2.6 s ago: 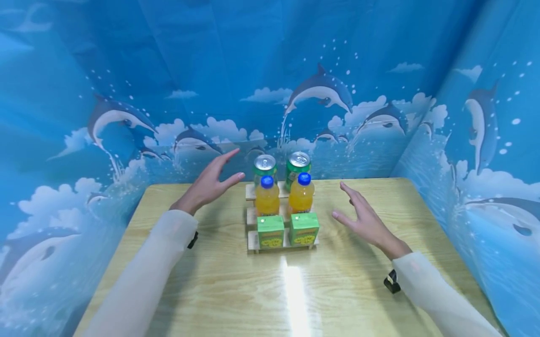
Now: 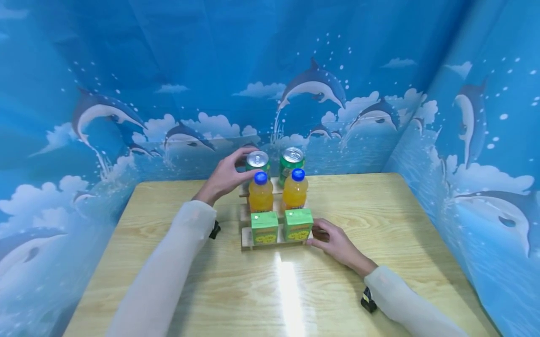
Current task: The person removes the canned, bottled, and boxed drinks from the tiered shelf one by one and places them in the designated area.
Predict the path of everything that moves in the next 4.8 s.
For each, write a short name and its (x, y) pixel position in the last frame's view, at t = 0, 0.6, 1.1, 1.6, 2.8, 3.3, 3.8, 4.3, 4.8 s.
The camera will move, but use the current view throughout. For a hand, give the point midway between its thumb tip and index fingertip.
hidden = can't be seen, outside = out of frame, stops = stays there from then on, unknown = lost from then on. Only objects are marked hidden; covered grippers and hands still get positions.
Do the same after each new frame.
green soda can: (258, 167) (246, 166) (224, 171) (210, 179) (206, 206) (207, 210) stops
left hand: (259, 162) (246, 157) (223, 159) (209, 168) (204, 194) stops

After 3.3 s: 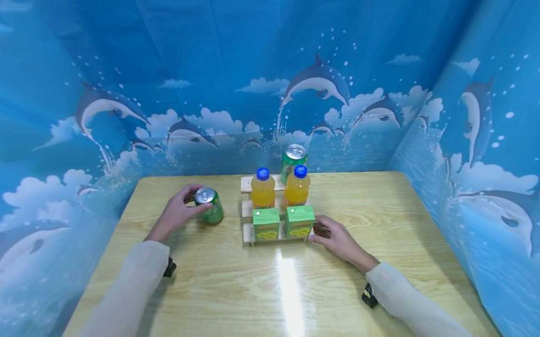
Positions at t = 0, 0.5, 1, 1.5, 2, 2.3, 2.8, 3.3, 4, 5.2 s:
left hand: (208, 194) (207, 196) (207, 196) (205, 193) (207, 182) (213, 175) (232, 164) (248, 158) (263, 154) (290, 152)

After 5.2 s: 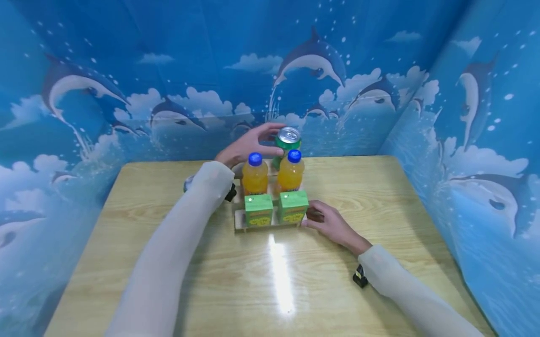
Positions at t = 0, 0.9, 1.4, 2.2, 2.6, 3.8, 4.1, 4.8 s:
green soda can: (288, 145) (285, 145) (275, 141) (246, 135) (225, 133) (177, 160) (172, 167) (170, 180)
left hand: (284, 138) (288, 138) (277, 131) (246, 124) (223, 122) (172, 146) (168, 155) (165, 168)

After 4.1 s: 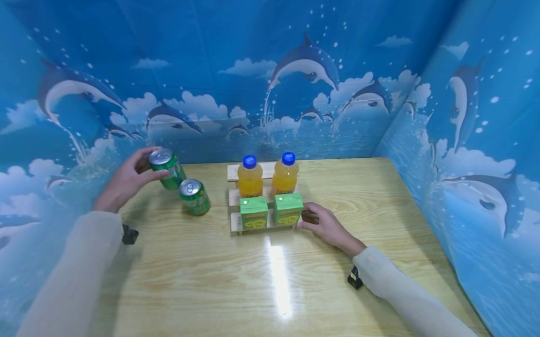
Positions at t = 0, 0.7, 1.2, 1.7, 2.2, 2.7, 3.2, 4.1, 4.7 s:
green soda can: (168, 169) (166, 182) (165, 185) stops
left hand: (164, 158) (161, 171) (161, 175) (161, 177) (161, 178) (160, 175) (157, 165) (182, 156) (207, 155)

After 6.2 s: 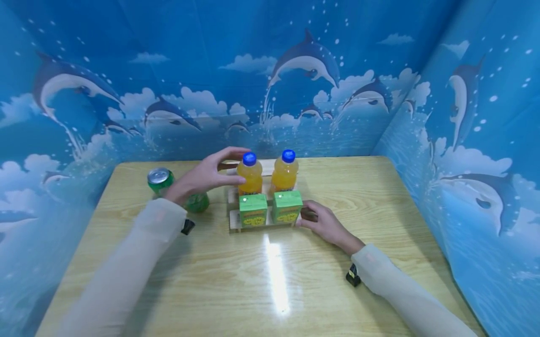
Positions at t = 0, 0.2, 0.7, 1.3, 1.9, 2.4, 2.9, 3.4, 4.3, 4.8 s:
orange soda bottle with blue cap: (250, 176) (250, 176) (250, 175) (249, 175) (243, 171) (230, 165) (200, 154) (163, 153) (116, 163) (115, 172)
left hand: (247, 165) (250, 167) (253, 169) (252, 170) (243, 163) (229, 155) (197, 144) (158, 141) (109, 147) (107, 157)

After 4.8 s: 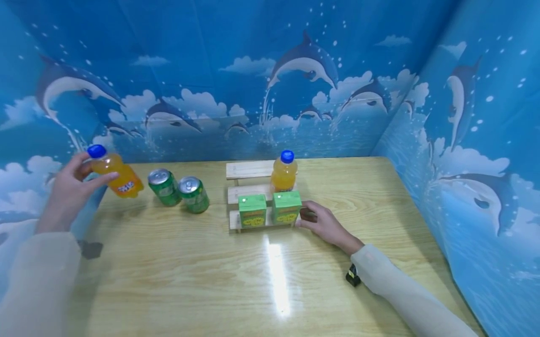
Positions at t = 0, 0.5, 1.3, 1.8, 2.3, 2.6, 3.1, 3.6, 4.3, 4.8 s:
orange soda bottle with blue cap: (116, 173) (123, 183) (129, 192) stops
left hand: (108, 158) (114, 169) (121, 178) unknown

